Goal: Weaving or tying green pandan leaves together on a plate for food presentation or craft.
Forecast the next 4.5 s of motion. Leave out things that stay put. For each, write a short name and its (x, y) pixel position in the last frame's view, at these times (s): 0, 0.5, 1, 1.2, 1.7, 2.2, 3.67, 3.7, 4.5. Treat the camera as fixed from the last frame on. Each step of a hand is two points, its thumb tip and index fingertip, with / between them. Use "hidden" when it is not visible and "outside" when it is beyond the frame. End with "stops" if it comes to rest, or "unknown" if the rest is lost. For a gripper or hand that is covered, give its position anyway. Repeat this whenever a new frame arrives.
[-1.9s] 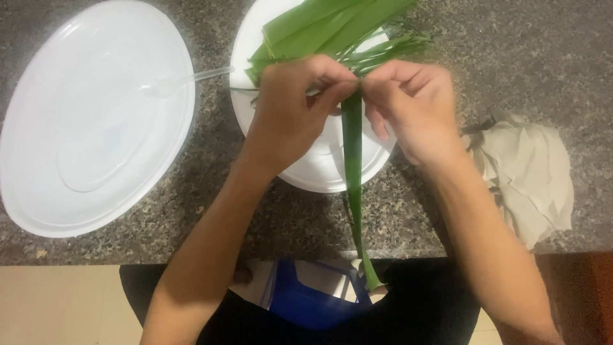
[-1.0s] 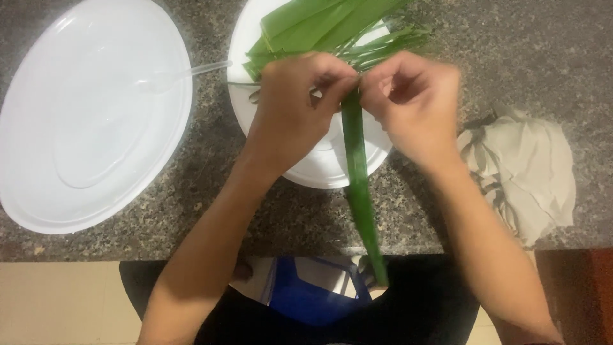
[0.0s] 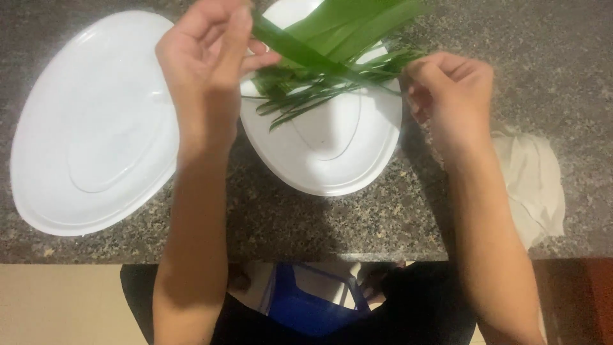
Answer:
long green pandan leaf: (321, 63) (308, 54) (306, 47) (301, 42) (284, 28) (271, 21) (104, 4) (103, 4) (286, 102)
thin pandan leaf strip: hidden hidden hidden hidden (430, 49) (452, 46) (460, 15) (435, 12) hidden
left hand: (251, 13)/(257, 10) outside/(228, 7) outside/(198, 3) outside/(181, 2) outside outside (1, 38)/outside (2, 40)/outside (193, 17)/(203, 13)
right hand: (411, 69)/(404, 81) (416, 65)/(411, 80) (424, 64)/(426, 78) (433, 66)/(441, 85) (466, 58)/(493, 83) (503, 55)/(498, 72) (559, 35)/(548, 41) (547, 41)/(539, 49) (469, 46)/(457, 40)

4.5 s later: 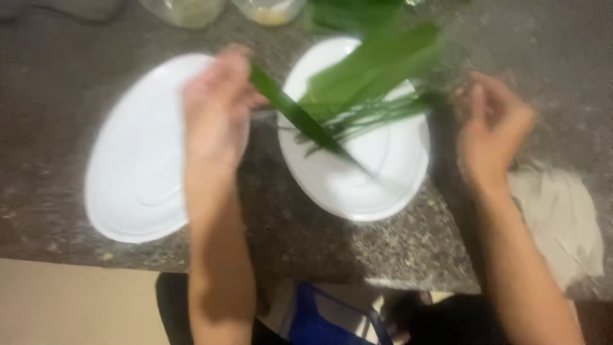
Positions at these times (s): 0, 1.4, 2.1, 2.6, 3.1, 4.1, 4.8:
long green pandan leaf: (311, 129) (367, 213) (375, 220) (377, 216) (374, 218) stops
left hand: (240, 61)/(245, 55) (374, 138)/(377, 130) (373, 137)/(375, 134) (376, 133)/(378, 131) (378, 127)/(378, 127) (382, 134)/(381, 136) (378, 130)/(376, 136)
right hand: (477, 84)/(467, 78) (378, 141)/(376, 143) (378, 142)/(378, 143) (382, 132)/(378, 140) (375, 134)/(371, 136) (378, 140)/(372, 145) (384, 163)/(381, 171)

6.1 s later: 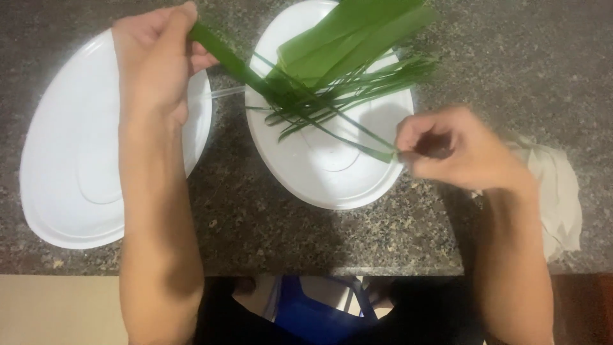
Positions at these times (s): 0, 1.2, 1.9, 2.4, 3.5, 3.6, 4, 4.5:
long green pandan leaf: (283, 101) (293, 179) (321, 193) (332, 200) (329, 198) (325, 192) (257, 177) (326, 202)
thin pandan leaf strip: (330, 107) (372, 81) hidden hidden hidden hidden hidden hidden
left hand: (192, 6)/(209, 33) (280, 74)/(284, 73) (329, 95)/(334, 93) (355, 115)/(358, 111) (345, 105)/(348, 97) (338, 94)/(345, 90) (262, 45)/(280, 33) (363, 111)/(366, 108)
right hand: (408, 165)/(407, 171) (448, 65)/(443, 59) (444, 75)/(452, 46) (373, 103)/(370, 102) (354, 129)/(362, 113) (361, 125)/(367, 117) (383, 113)/(379, 112) (369, 111)/(359, 113)

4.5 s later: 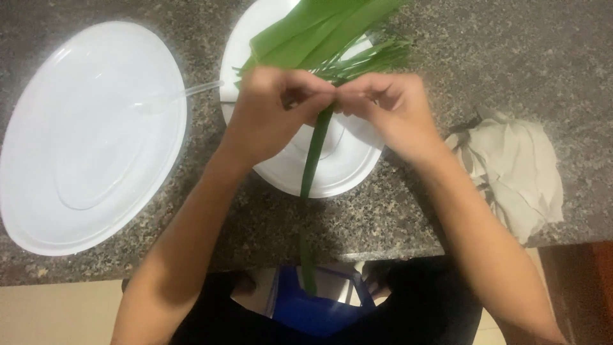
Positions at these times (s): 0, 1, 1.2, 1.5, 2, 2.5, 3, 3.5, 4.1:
long green pandan leaf: (306, 192) (322, 195) (321, 194) (325, 194) (325, 192) (324, 192) (325, 191) (326, 196) (328, 200)
left hand: (333, 97)/(336, 94) (337, 98)/(343, 104) (339, 98)/(342, 101) (342, 93)/(341, 97) (339, 92)/(339, 92) (340, 93)/(343, 93) (343, 94)/(346, 94) (342, 96)/(344, 93) (348, 103)/(340, 110)
right hand: (342, 97)/(332, 100) (343, 104)/(338, 105) (347, 102)/(343, 110) (346, 96)/(340, 105) (349, 98)/(341, 108) (348, 94)/(344, 106) (347, 100)/(346, 108) (351, 111)/(348, 110) (349, 114)/(345, 120)

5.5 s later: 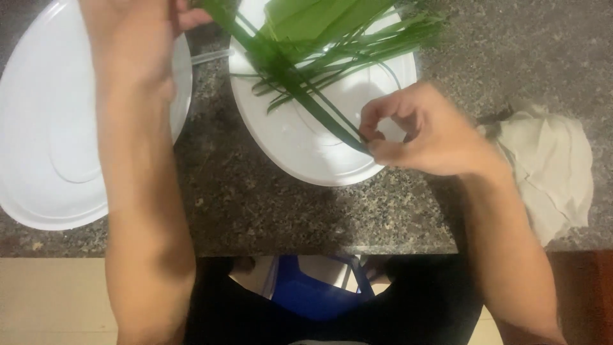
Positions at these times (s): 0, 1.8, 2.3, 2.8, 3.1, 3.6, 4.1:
long green pandan leaf: (285, 81) (309, 138) (317, 122) (314, 118) (308, 130) (333, 168) (332, 177)
thin pandan leaf strip: (311, 88) hidden (357, 99) (344, 72) hidden hidden hidden
left hand: outside (217, 40)/(213, 63) (231, 43)/(232, 51) (222, 37)/(229, 45) (236, 46)/(236, 52) (345, 84)/(355, 84) (334, 76)/(344, 70)

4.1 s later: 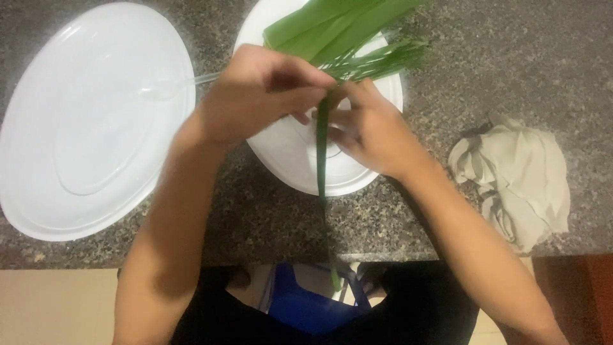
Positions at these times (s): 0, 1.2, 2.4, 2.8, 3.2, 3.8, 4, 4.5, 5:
long green pandan leaf: (322, 187) (325, 199) (330, 195) (330, 197) (329, 198) (329, 203) (335, 206) (344, 197) (278, 93)
left hand: (322, 97)/(331, 91) (337, 109)/(339, 109) (345, 103)/(348, 107) (348, 100)/(353, 104) (345, 100)/(350, 101) (362, 109)/(342, 125) (354, 113)/(344, 127) (344, 98)/(339, 120) (177, 7)/outside
right hand: (321, 132)/(315, 126) (342, 112)/(336, 121) (352, 105)/(349, 121) (352, 104)/(351, 116) (350, 114)/(350, 114) (353, 123)/(349, 131) (354, 127)/(353, 141) (355, 140)/(353, 151) (352, 166)/(351, 172)

